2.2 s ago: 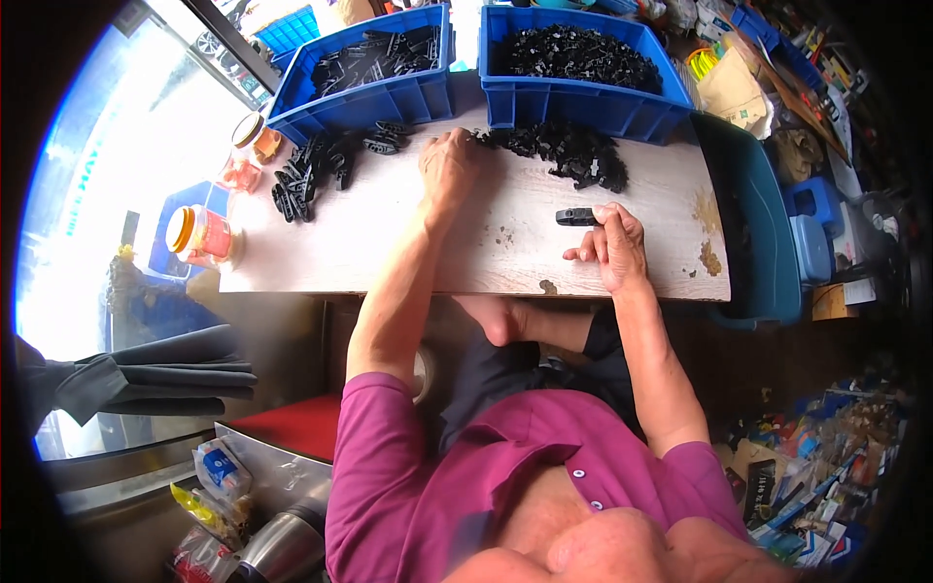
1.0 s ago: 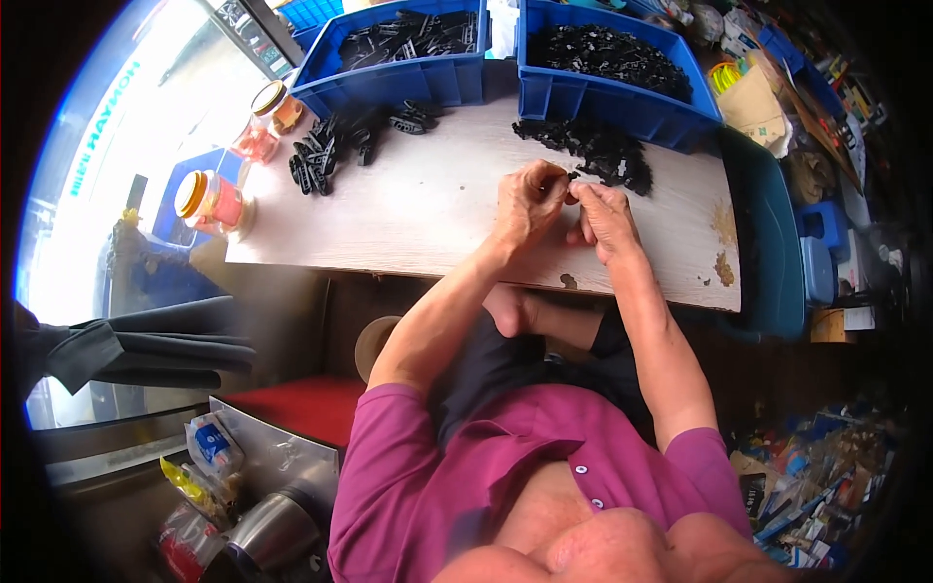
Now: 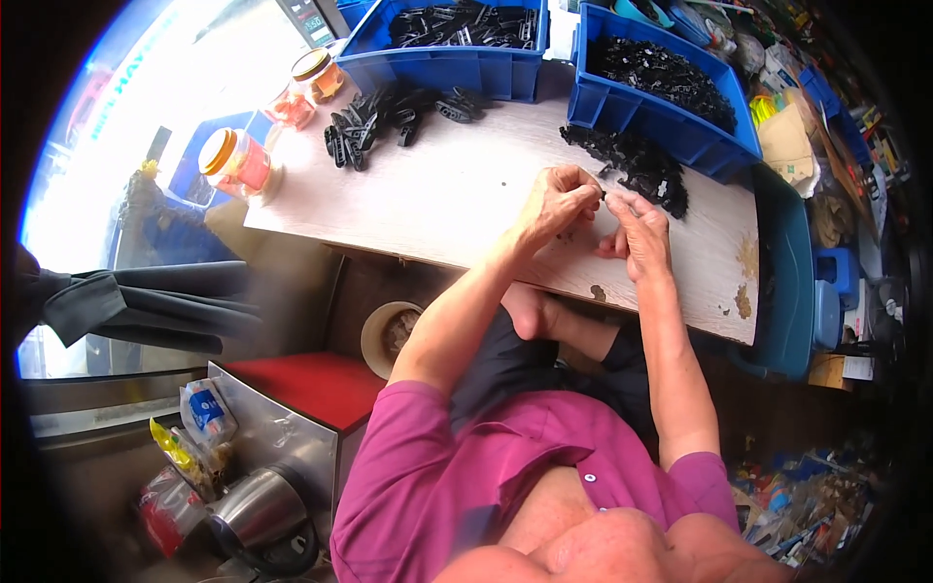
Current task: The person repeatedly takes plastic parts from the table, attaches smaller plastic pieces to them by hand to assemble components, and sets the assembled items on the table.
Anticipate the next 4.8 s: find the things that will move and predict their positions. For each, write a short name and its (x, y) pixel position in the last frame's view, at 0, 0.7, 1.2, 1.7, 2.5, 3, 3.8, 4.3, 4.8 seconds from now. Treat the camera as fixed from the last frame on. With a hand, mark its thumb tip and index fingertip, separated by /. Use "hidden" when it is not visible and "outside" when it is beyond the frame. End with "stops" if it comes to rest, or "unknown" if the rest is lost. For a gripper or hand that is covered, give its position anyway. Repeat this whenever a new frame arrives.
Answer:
small black plastic insert: (602, 194) (603, 208) (591, 213) (590, 217) (605, 211) (611, 221) hidden hidden hidden
black plastic clip body: hidden (426, 127) (493, 176) (493, 176) (525, 182) (600, 227) (607, 233) (643, 218) hidden
left hand: (594, 189)/(595, 195) (425, 140)/(410, 133) (551, 210)/(549, 204) (580, 215)/(584, 218) (520, 192)/(516, 179) (606, 234)/(606, 219) (599, 220)/(597, 216) (548, 141)/(555, 122) (562, 165)/(566, 165)
right hand: (610, 197)/(606, 197) (618, 209)/(616, 214) (606, 216)/(605, 218) (598, 227)/(597, 216) (616, 213)/(613, 215) (625, 222)/(623, 219) (611, 218)/(613, 235) (663, 215)/(650, 231) (691, 212)/(687, 211)

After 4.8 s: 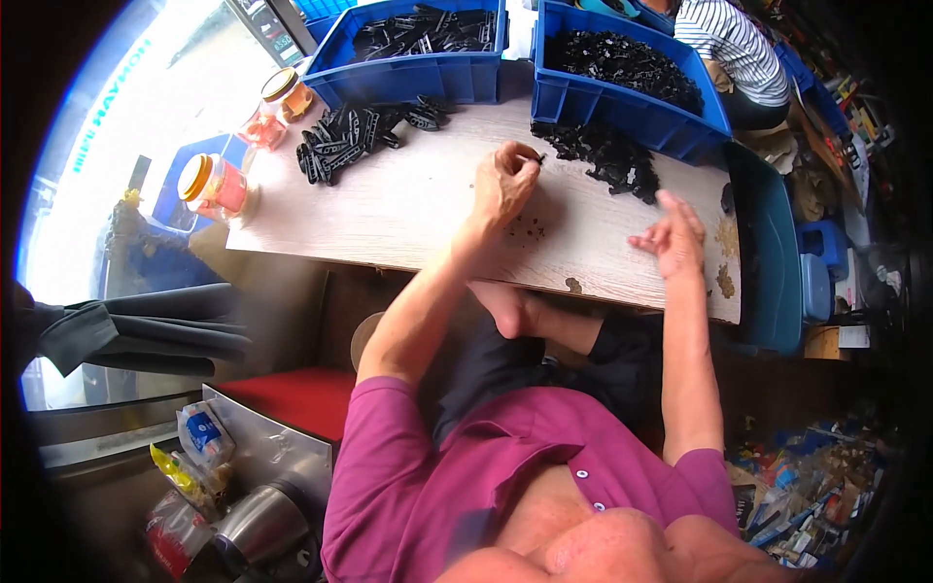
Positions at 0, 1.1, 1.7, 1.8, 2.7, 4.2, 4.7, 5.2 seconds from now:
small black plastic insert: (538, 159) (587, 210) (587, 210) (588, 209) (585, 209) (597, 218) hidden hidden
black plastic clip body: hidden hidden (401, 167) (409, 166) hidden (595, 227) (589, 232) (707, 215)
left hand: (531, 162)/(535, 161) (362, 154)/(349, 134) (405, 165)/(395, 152) (412, 182)/(404, 165) (496, 213)/(489, 199) (591, 217)/(590, 216) (581, 220)/(582, 218) (561, 163)/(563, 155)
right hand: (664, 197)/(660, 197) (600, 207)/(599, 210) (600, 206)/(599, 209) (602, 208)/(600, 210) (600, 212)/(597, 210) (607, 215)/(604, 213) (600, 215)/(599, 236) (725, 219)/(710, 230)

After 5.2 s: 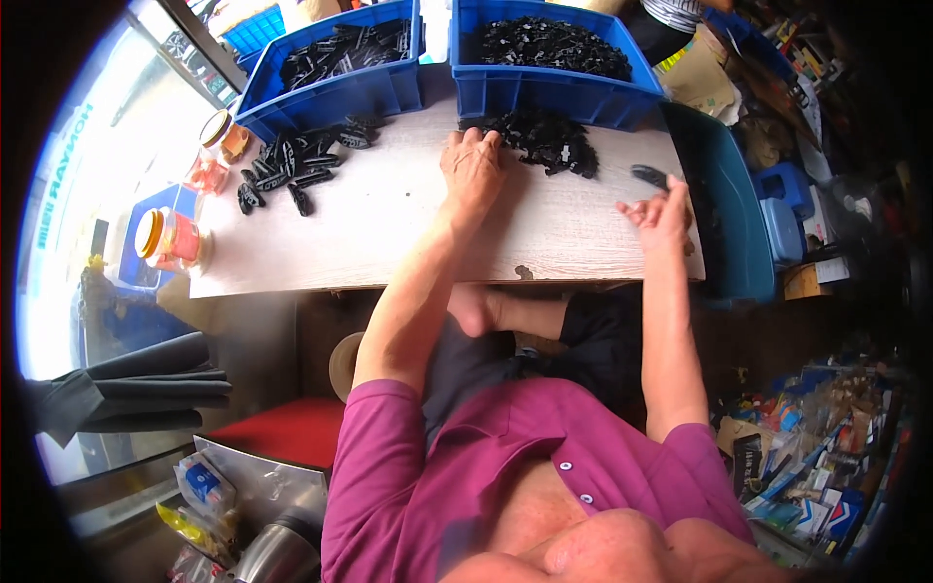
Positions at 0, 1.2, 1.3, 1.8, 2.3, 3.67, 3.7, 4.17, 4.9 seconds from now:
small black plastic insert: hidden (547, 211) (545, 208) (545, 206) (533, 209) (506, 204) (506, 202) (505, 214) hidden
black plastic clip body: (300, 198) (300, 198) (304, 197) (324, 193) (371, 195) (429, 204) (442, 207) (491, 225) (503, 232)
left hand: (494, 154)/(494, 146) (413, 189)/(389, 176) (320, 189)/(293, 184) (323, 201)/(318, 210) (377, 202)/(373, 196) (425, 214)/(417, 201) (442, 217)/(435, 203) (506, 227)/(507, 215) (494, 220)/(497, 220)
right hand: (670, 177)/(656, 191) (560, 205)/(561, 210) (558, 204)/(558, 208) (559, 200)/(559, 208) (548, 203)/(546, 208) (524, 204)/(519, 202) (525, 203)/(520, 200) (516, 213)/(515, 212) (508, 214)/(517, 227)

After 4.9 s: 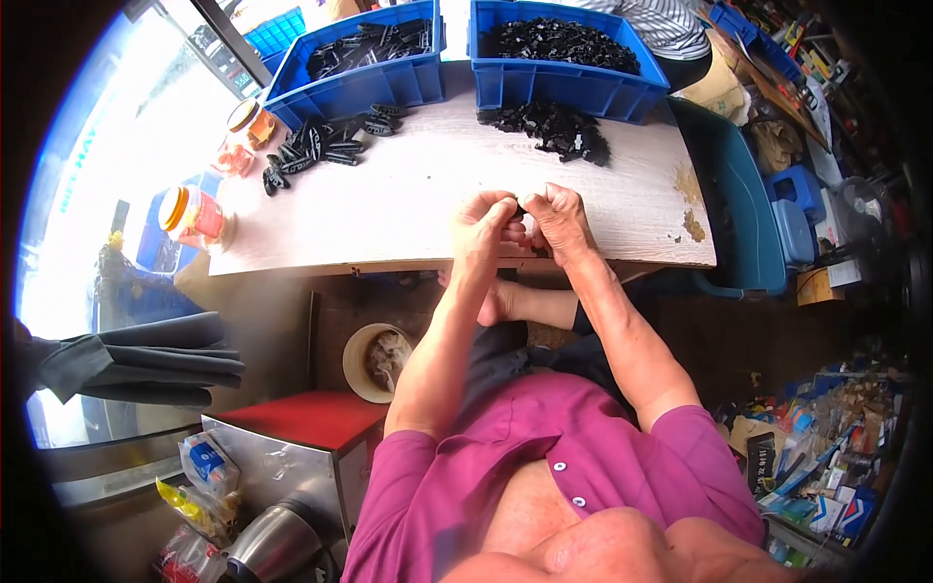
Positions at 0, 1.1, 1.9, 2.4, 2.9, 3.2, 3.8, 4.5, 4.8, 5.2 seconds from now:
small black plastic insert: hidden (554, 166) (553, 183) (543, 187) (543, 189) (539, 188) (529, 201) (524, 203) (526, 197) (535, 187)
black plastic clip body: hidden hidden hidden hidden (349, 151) (401, 170) (407, 178) (407, 178) (413, 174) (467, 190)
left hand: (510, 200)/(514, 201) (544, 167)/(548, 170) (546, 177)/(549, 183) (357, 165)/(349, 163) (350, 162)/(342, 163) (395, 184)/(388, 176) (522, 196)/(530, 203) (506, 200)/(502, 196) (405, 182)/(391, 171) (467, 200)/(461, 186)
right hand: (523, 197)/(533, 210) (575, 170)/(574, 170) (562, 181)/(561, 185) (554, 184)/(555, 188) (555, 186)/(557, 189) (554, 185)/(554, 189) (534, 197)/(534, 193) (536, 200)/(536, 198) (539, 194)/(539, 194) (550, 185)/(546, 185)

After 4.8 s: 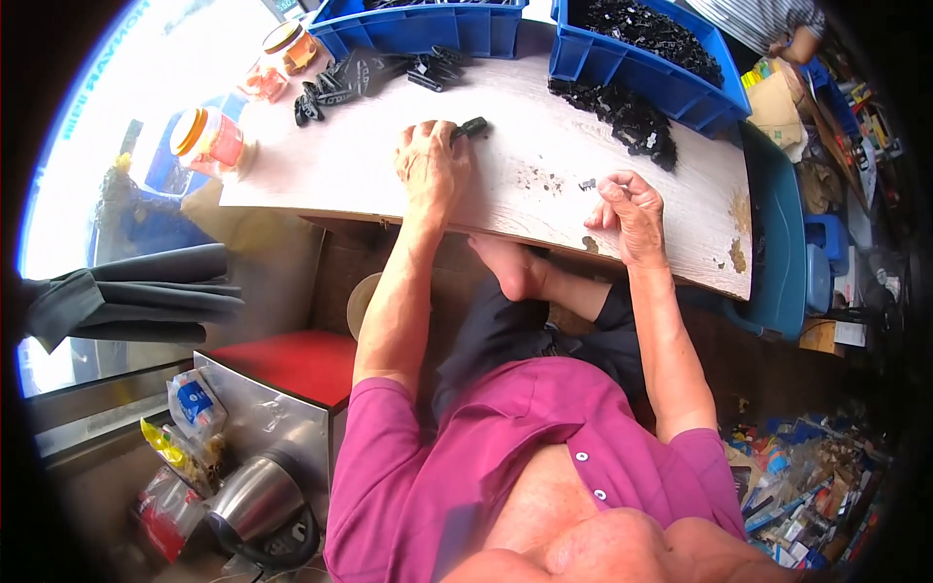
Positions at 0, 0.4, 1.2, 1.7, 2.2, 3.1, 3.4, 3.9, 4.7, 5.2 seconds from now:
black plastic clip body: (468, 130) (530, 162) (590, 188) (598, 194) (659, 187) hidden hidden hidden hidden hidden
black plastic clip body: hidden hidden hidden hidden hidden hidden hidden hidden (485, 95) (509, 112)
left hand: (457, 136)/(444, 121) (528, 173)/(523, 155) (600, 191)/(600, 184) (589, 184)/(587, 183) (602, 133)/(597, 121) (604, 180)/(609, 173) (596, 189)/(600, 171) (424, 74)/(421, 67) (488, 118)/(492, 104) (504, 112)/(490, 118)
right hand: (603, 184)/(602, 184) (617, 179)/(612, 177) (611, 184)/(612, 180) (605, 183)/(606, 202) (679, 185)/(669, 199) (634, 178)/(631, 174) (630, 182)/(625, 184) (635, 176)/(631, 180) stops

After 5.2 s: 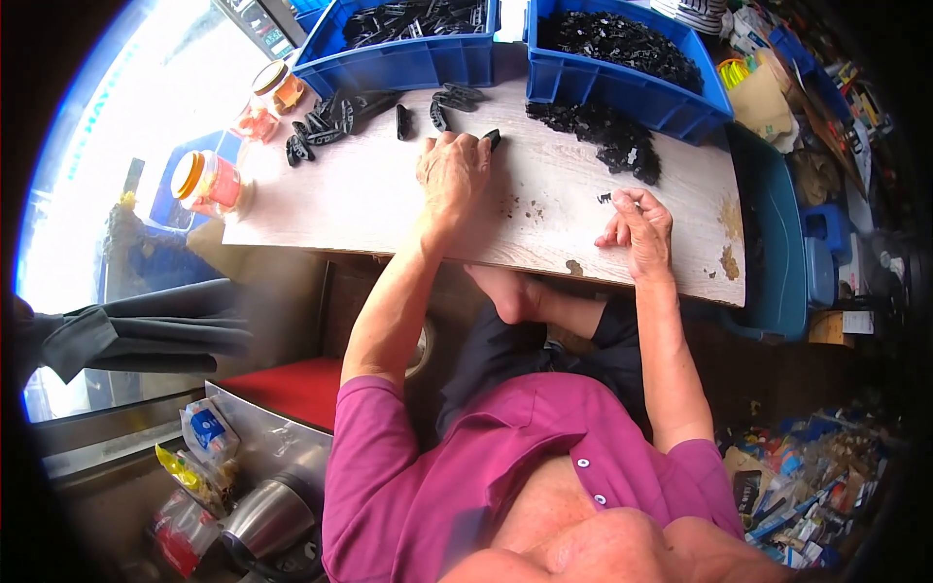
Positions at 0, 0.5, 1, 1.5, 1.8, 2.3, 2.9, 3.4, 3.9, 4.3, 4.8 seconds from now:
black plastic clip body: (490, 140) (507, 168) (507, 168) (507, 168) (513, 172) (531, 183) (601, 211) (606, 210) (611, 217) (629, 220) (637, 228)
left hand: (484, 141)/(472, 147) (571, 208)/(565, 196) (584, 200)/(587, 203) (586, 204)/(584, 198) (531, 174)/(508, 160) (526, 201)/(518, 186) (616, 219)/(614, 209) (596, 201)/(599, 204) (599, 206)/(601, 206) (604, 185)/(599, 173) (598, 177)/(600, 170)
right hand: (616, 195)/(614, 199) (611, 200)/(608, 202) (601, 213)/(600, 200) (610, 208)/(609, 205) (613, 204)/(611, 204) (617, 203)/(614, 202) (623, 210)/(619, 204) (618, 198)/(619, 212) (615, 207)/(613, 221) (648, 209)/(636, 224) (650, 220)/(642, 236)

